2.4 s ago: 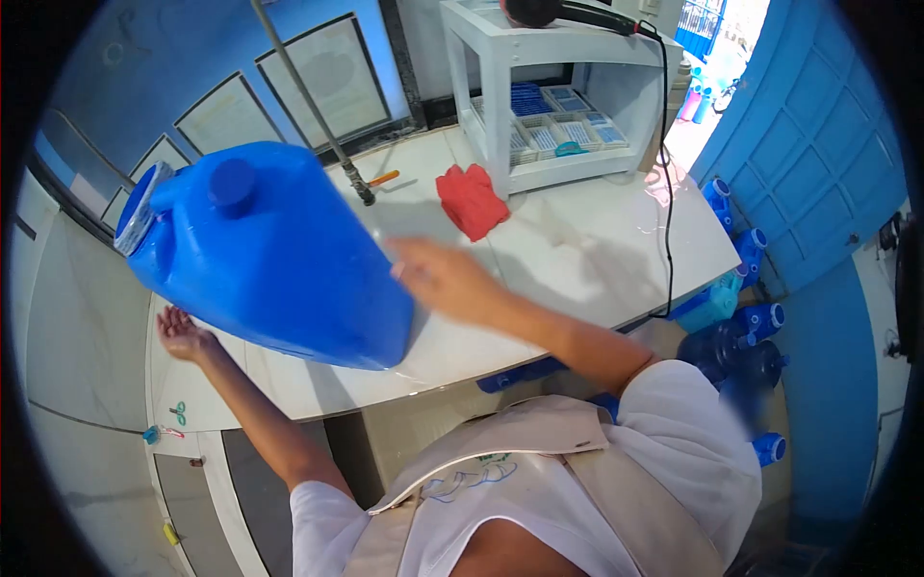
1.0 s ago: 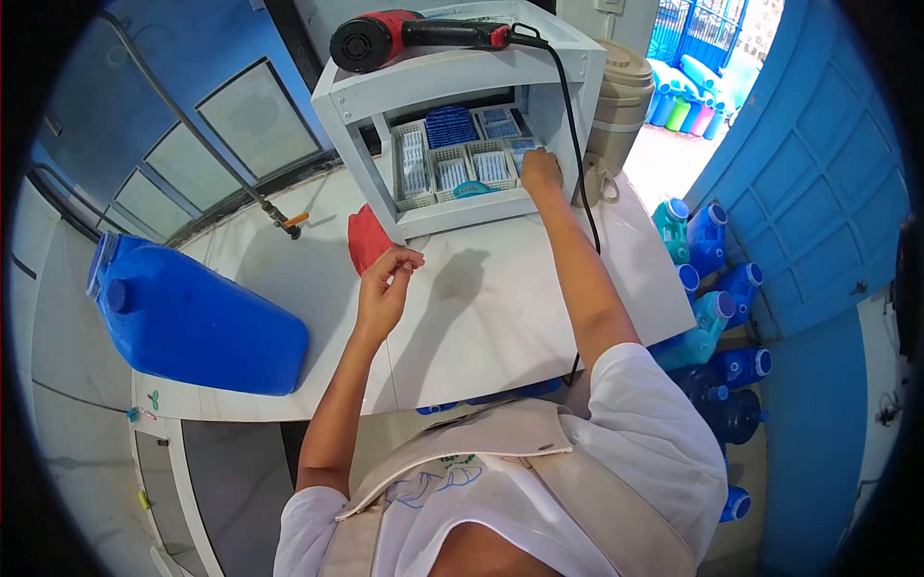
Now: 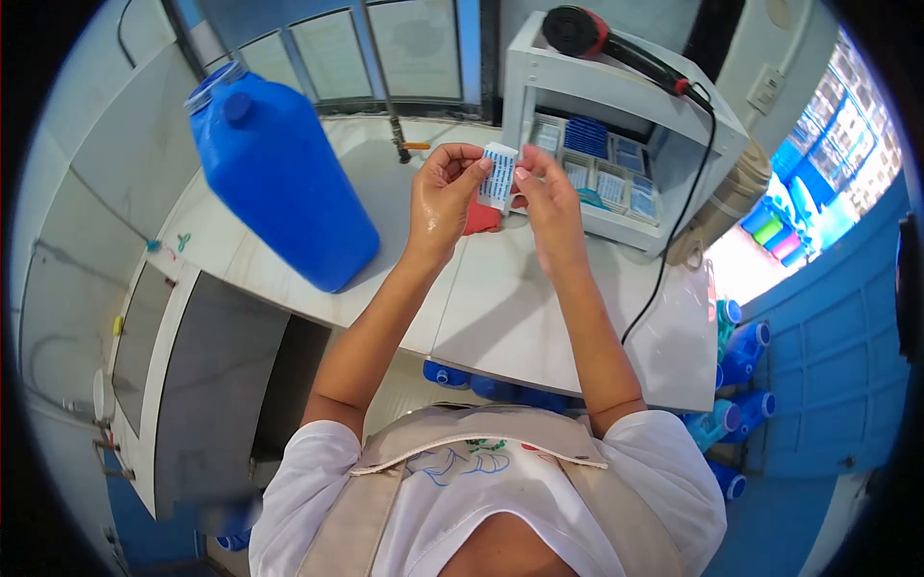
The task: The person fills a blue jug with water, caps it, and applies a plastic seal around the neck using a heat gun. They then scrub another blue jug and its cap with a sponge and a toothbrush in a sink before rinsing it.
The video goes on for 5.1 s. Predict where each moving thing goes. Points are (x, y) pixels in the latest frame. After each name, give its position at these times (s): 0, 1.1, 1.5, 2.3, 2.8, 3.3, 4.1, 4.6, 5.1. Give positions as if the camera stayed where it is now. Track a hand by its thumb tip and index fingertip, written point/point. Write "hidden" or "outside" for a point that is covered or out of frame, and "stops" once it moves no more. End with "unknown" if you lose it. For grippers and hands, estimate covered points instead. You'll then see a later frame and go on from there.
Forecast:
small printed plastic seal: (498, 175) (241, 101) (236, 106) (234, 109) stops
red and black heat gun: (603, 43) (603, 43) (603, 43) (591, 38) outside (402, 106) (397, 90) (384, 133) (501, 51)
left hand: (491, 161)/(483, 151) (218, 112)/(217, 112) (221, 123)/(206, 111) (247, 114)/(209, 78) (244, 120)/(182, 102) (244, 123)/(183, 106) (237, 129)/(177, 112) (186, 173)/(144, 145) (231, 108)/(215, 80)
right hand: (518, 174)/(521, 153) (251, 89)/(248, 82) (238, 97)/(236, 86) (620, 56)/(627, 47) (615, 14)/(623, 21) (419, 170)/(409, 163) (399, 154)/(392, 152) (375, 202)/(372, 187) (498, 104)/(489, 98)

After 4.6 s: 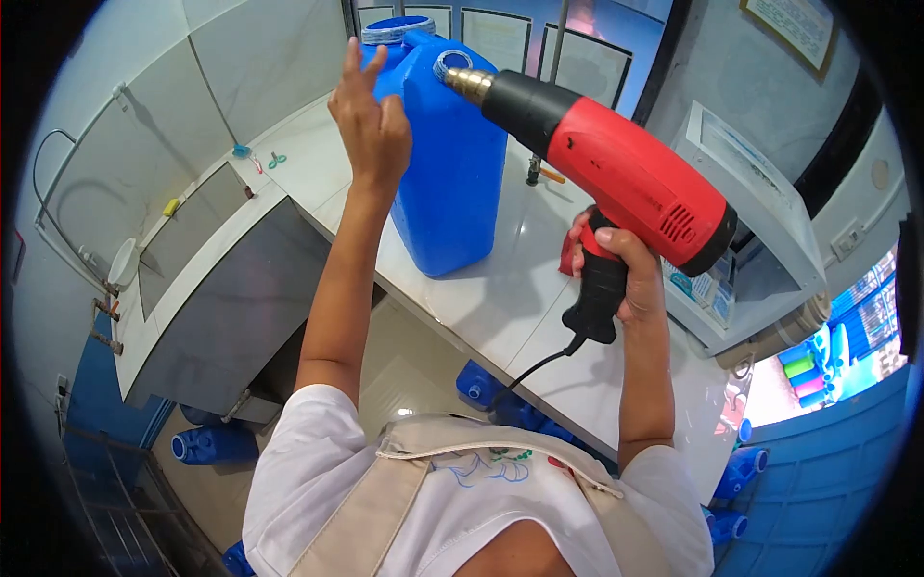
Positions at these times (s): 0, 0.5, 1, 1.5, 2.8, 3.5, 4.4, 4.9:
blue jug with sealed large cap: (440, 156) (440, 156) (440, 156) (440, 156) (378, 141) (394, 132) (332, 178) (265, 301)
red and black heat gun: (618, 176) (722, 163) (775, 170) (763, 169) stops
left hand: (394, 97)/(361, 41) (475, 66)/(469, 29) (267, 164)/(262, 142) (299, 226)/(304, 223) (401, 36)/(402, 42) (367, 56)/(365, 54) (289, 90)/(310, 80) (182, 270)/(200, 263)
right hand: (606, 232)/(593, 214) (712, 205)/(694, 189) (781, 191)/(786, 178) (748, 118)/(752, 98) (388, 218)/(411, 219) (490, 169)/(484, 164) (372, 268)/(375, 255) (329, 398)/(321, 376)

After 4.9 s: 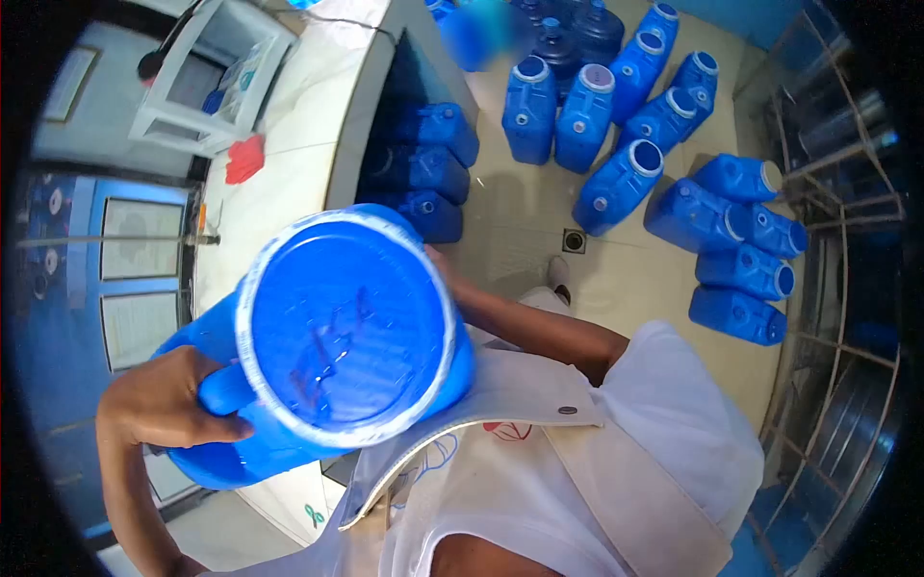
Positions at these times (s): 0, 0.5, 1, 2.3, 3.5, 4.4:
blue jug with sealed large cap: (318, 353) (525, 290) (516, 248) (584, 186) (584, 186) hidden
blue jug with dark blue cap: (736, 314) (736, 314) (736, 314) (736, 314) (738, 334) (798, 546)
left hand: (247, 442)/(240, 417) (514, 335)/(514, 316) (528, 251)/(524, 255) (599, 148)/(597, 153) (739, 344)/(741, 333) unknown
right hand: (420, 248)/(402, 271) (556, 208)/(551, 220) (680, 290)/(679, 293) (667, 340)/(661, 337) (715, 427)/(713, 423) outside

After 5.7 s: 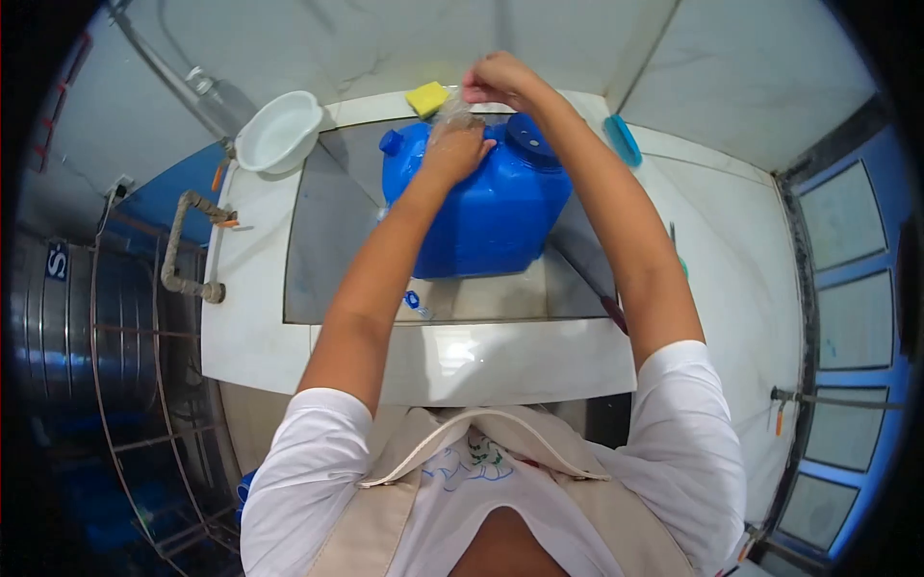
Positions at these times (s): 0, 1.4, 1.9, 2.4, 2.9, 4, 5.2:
blue jug with dark blue cap: (479, 199) (302, 244) (307, 232) (338, 237) (384, 249) (438, 281) (418, 324)
yellow sponge: (427, 98) (279, 145) (375, 155) (455, 165) (519, 194) (638, 282) (638, 282)
green-handled scissors: (679, 257) (679, 257) (679, 257) (679, 257) (679, 257) (675, 245) (511, 309)
left hand: (497, 143)/(478, 130) (348, 227)/(343, 226) (365, 206)/(358, 204) (414, 221)/(400, 212) (457, 237)/(442, 219) (451, 240)/(436, 249) (433, 273)/(425, 285)
right hand: (469, 76)/(464, 83) (281, 156)/(284, 136) (377, 165)/(372, 150) (455, 177)/(457, 163) (523, 208)/(523, 191) (669, 251)/(679, 245) (536, 333)/(517, 316)

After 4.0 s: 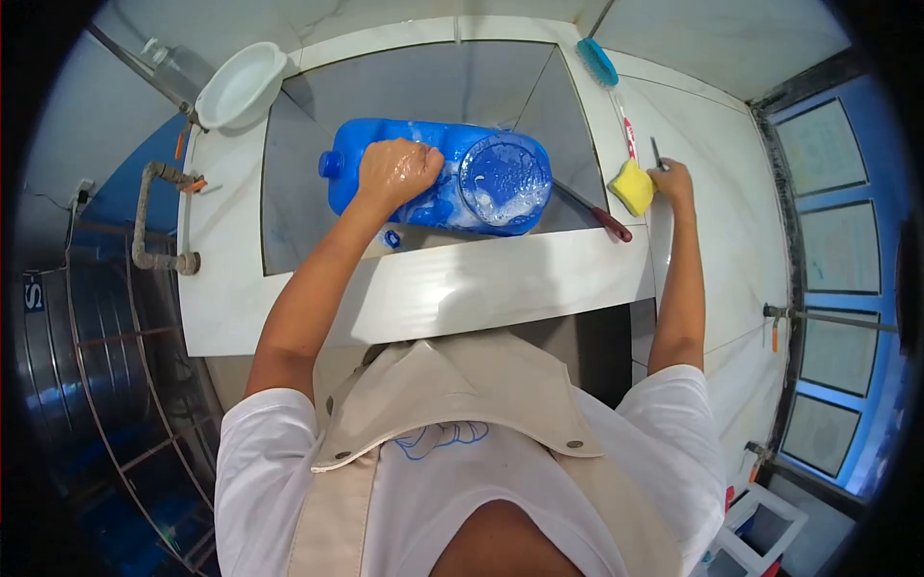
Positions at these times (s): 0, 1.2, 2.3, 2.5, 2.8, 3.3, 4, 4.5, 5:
blue jug with dark blue cap: (437, 176) (428, 204) stops
green-handled scissors: (660, 160) (506, 219) (511, 225) (512, 224) (509, 227) (512, 225) (507, 234) (502, 237) (498, 226)
left hand: (437, 152)/(420, 165) (420, 189)/(412, 205) stops
right hand: (655, 163)/(664, 159) (537, 239)/(517, 222) (532, 245)/(512, 228) (531, 246)/(514, 228) (527, 248)/(511, 228) (527, 252)/(515, 230) (520, 261)/(508, 236) stops

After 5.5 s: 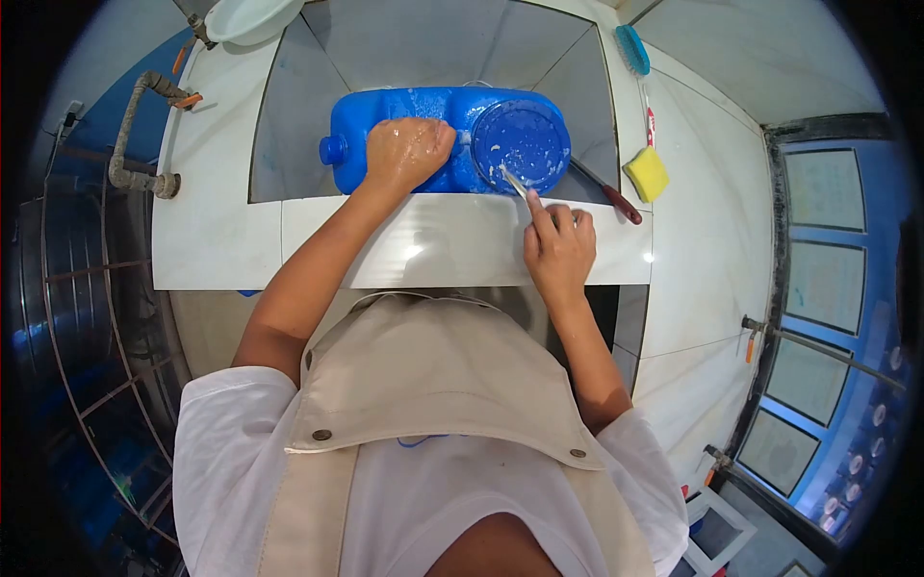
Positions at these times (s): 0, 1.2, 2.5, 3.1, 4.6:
green-handled scissors: (518, 185) (524, 174) (509, 186) (514, 182) (510, 166)
right hand: (536, 224)/(533, 193) (530, 216)/(529, 187) (523, 220)/(523, 192) (533, 214)/(532, 187) (519, 206)/(516, 180)

